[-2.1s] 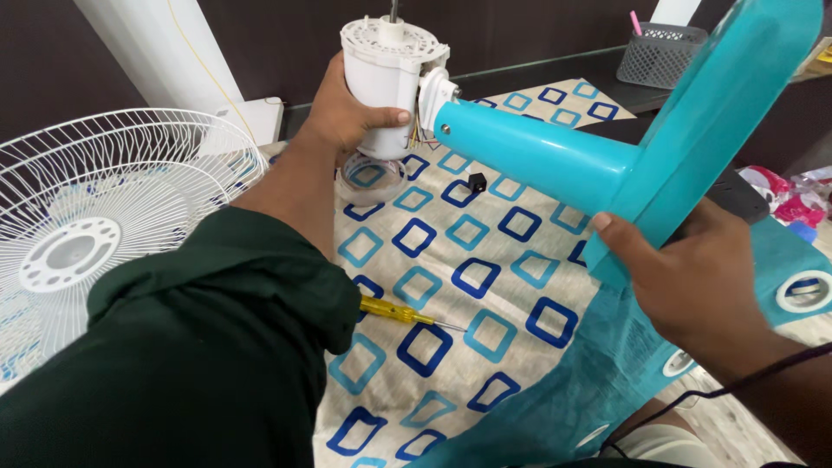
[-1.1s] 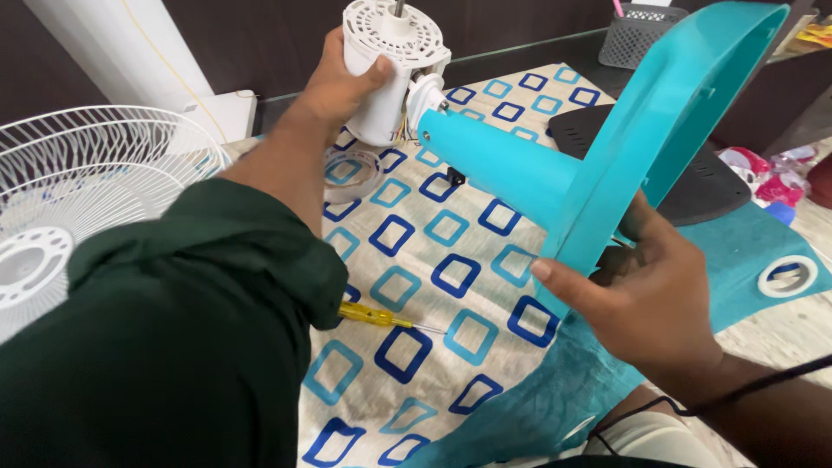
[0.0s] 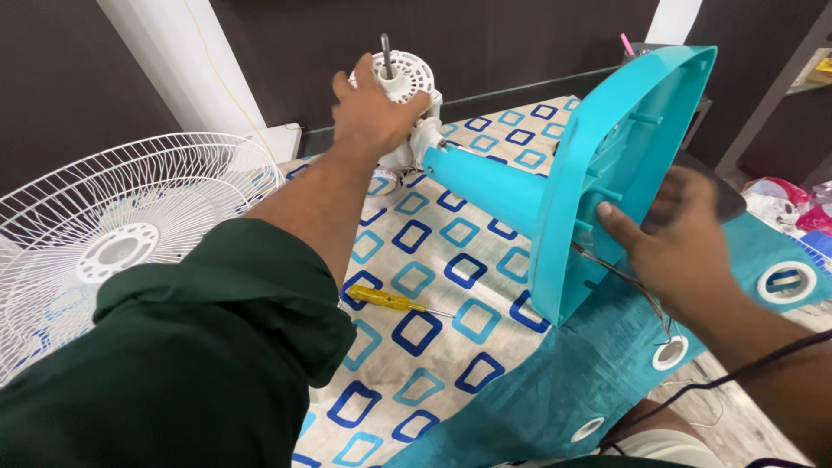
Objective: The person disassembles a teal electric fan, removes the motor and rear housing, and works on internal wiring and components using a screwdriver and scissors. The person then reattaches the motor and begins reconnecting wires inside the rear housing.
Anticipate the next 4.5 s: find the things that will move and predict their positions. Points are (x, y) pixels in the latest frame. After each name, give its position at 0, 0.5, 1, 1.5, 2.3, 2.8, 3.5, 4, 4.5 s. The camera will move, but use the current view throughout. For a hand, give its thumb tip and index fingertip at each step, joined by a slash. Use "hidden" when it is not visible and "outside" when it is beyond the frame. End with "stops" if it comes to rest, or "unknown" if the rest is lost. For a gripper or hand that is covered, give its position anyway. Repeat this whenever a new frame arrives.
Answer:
teal fan body with white motor: (572, 189) (557, 195) (591, 205) (558, 228) (568, 258) (513, 249) stops
black push-button switch block: hidden hidden hidden hidden hidden hidden (273, 254) (278, 238) (299, 230)
left hand: (423, 102)/(361, 52) (433, 114)/(352, 68) (508, 105)/(450, 84) (507, 125)/(478, 112) (453, 131)/(457, 149) (328, 248)/(320, 242) (330, 299)/(304, 268) (331, 265)/(294, 242) (315, 255)/(309, 237)
right hand: (602, 214)/(672, 177) (587, 202)/(639, 155) (651, 197)/(713, 132) (639, 187)/(652, 168) (661, 174)/(692, 126) (504, 246)/(511, 232) (464, 330)/(445, 291) (461, 339)/(439, 295) (456, 342)/(439, 296)

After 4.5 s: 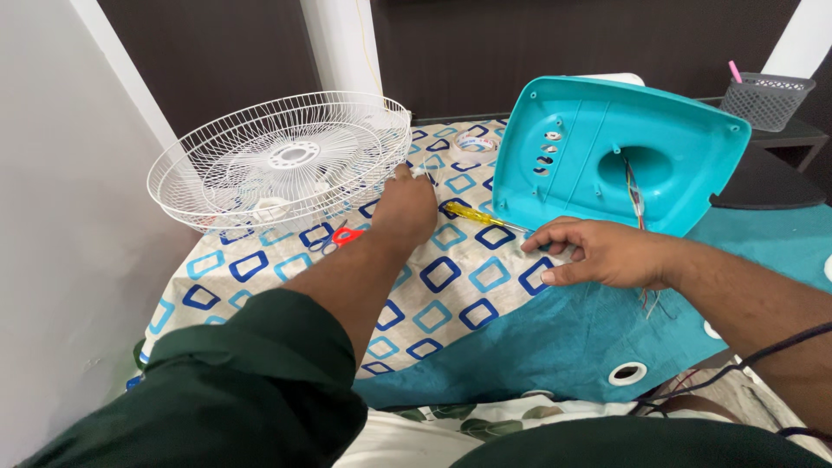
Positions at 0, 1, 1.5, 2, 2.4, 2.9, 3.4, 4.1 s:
teal fan body with white motor: (614, 153) (614, 153) (614, 153) (614, 153) (614, 153) (630, 146) (636, 147) (642, 145)
black push-button switch block: (422, 173) (471, 158) (547, 190) (549, 183) (552, 177) (564, 167) stops
left hand: (421, 204)/(418, 191) (455, 170)/(457, 160) (513, 200)/(527, 200) (533, 202)/(534, 194) (549, 153)/(527, 131) (529, 157)/(513, 124) (547, 198)/(521, 165) (544, 197)/(519, 169)
right hand: (536, 280)/(523, 250) (543, 246)/(531, 233) (559, 178)/(552, 174) (565, 177)/(565, 158) (568, 195)/(571, 181) (570, 176)/(563, 182) (567, 174)/(575, 183) (568, 174)/(580, 167)

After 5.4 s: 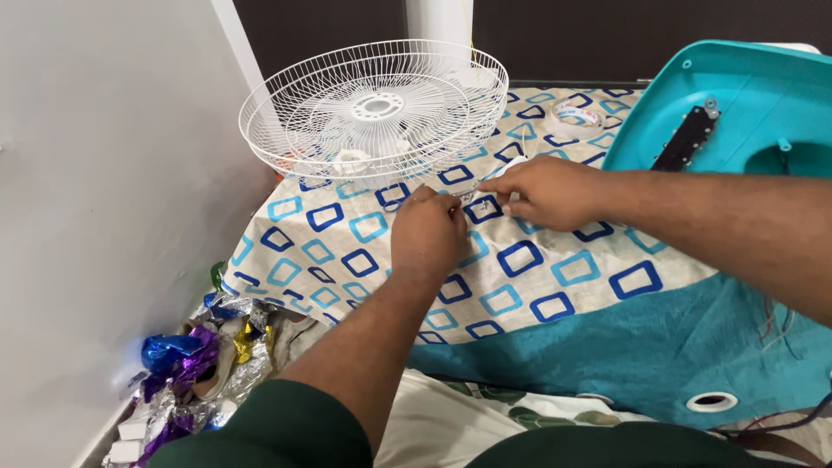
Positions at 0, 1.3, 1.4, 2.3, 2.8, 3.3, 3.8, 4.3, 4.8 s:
teal fan body with white motor: (741, 130) (741, 130) (741, 130) (741, 130) (821, 154) (811, 161) (810, 162) stops
black push-button switch block: (685, 140) (685, 140) (685, 140) (685, 140) (685, 140) (698, 161) (694, 163) stops
small metal screw: hidden hidden hidden (508, 200) (713, 128) (727, 119) (720, 119) (727, 117) (729, 115)
left hand: (459, 212)/(460, 206) (472, 210)/(469, 200) (475, 210)/(469, 200) (497, 181)/(498, 187) (660, 129)/(613, 107) (712, 150)/(664, 101) (713, 152)/(663, 100) (716, 151)/(659, 104) (712, 153)/(656, 107)
right hand: (508, 207)/(481, 189) (499, 217)/(498, 209) (501, 210)/(498, 204) (523, 209)/(519, 199) (707, 141)/(700, 132) (720, 127)/(723, 121) (718, 120)/(722, 119) (722, 120)/(723, 122) (713, 121)/(725, 113)

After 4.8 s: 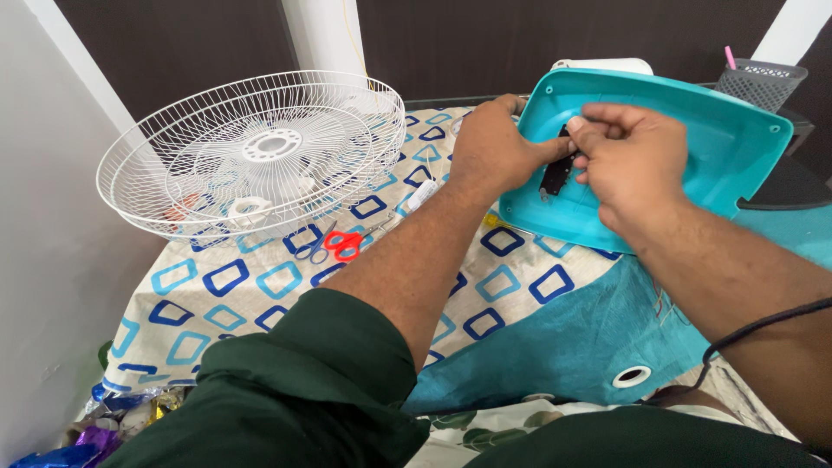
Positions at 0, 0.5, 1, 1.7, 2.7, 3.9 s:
teal fan body with white motor: (645, 156) (648, 154) (647, 151) (641, 140) (641, 140) (648, 136)
black push-button switch block: (559, 166) (560, 164) (562, 159) (562, 148) (562, 148) (563, 155)
yellow screwdriver: (491, 220) (491, 220) (491, 220) (491, 213) (605, 188) (599, 189)
left hand: (575, 150)/(524, 111) (572, 147)/(526, 113) (574, 146)/(525, 107) (469, 217)/(480, 200) (550, 165)/(542, 157) (576, 144)/(529, 104)
right hand: (570, 121)/(579, 113) (573, 118)/(574, 118) (579, 126)/(587, 112) (568, 244)/(572, 234) (596, 165)/(574, 180) (589, 150)/(580, 174)

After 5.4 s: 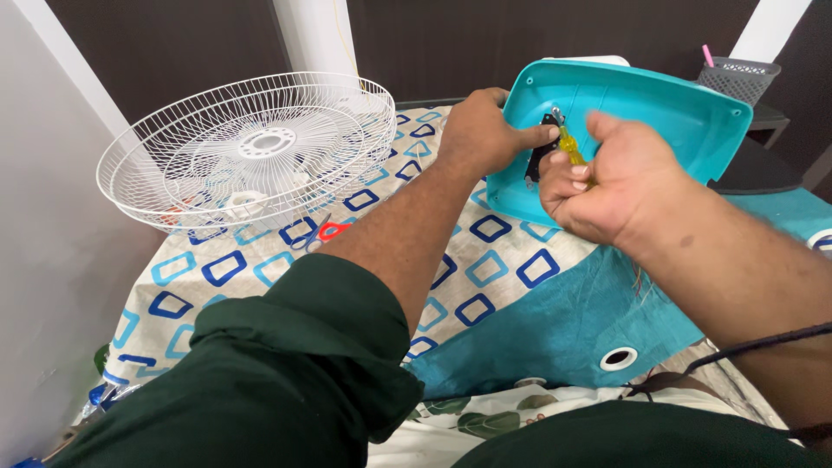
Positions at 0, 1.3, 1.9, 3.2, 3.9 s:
black push-button switch block: (542, 147) (547, 135) (545, 141) (548, 125) (543, 138)
right hand: (575, 124)/(557, 143) (557, 127)/(551, 140) (560, 128)/(549, 144) (560, 121)/(551, 135) (565, 123)/(552, 132)

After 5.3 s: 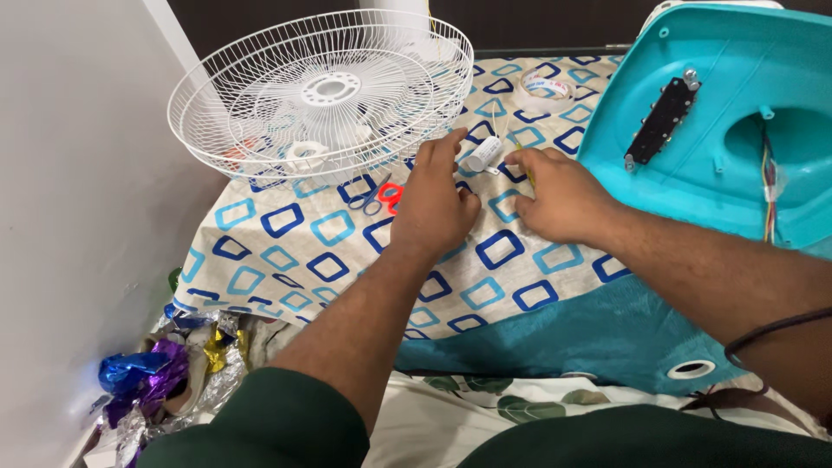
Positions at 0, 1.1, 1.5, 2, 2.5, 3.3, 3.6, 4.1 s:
white capacitor with wires: (484, 153) (484, 153) (484, 153) (484, 153) (496, 156) (487, 112) (568, 102) (751, 191)
left hand: (464, 197)/(463, 130) (472, 195)/(469, 191) (466, 188)/(457, 156) (416, 203)/(411, 186) (490, 174)/(486, 147) (481, 140)/(472, 92) (570, 119)/(571, 97) (720, 195)/(753, 173)
right hand: (517, 206)/(512, 162) (507, 214)/(520, 147) (509, 211)/(510, 166) (495, 214)/(480, 197) (505, 210)/(508, 202) (536, 192)/(533, 190) (655, 169)/(645, 171) (810, 157)/(753, 180)

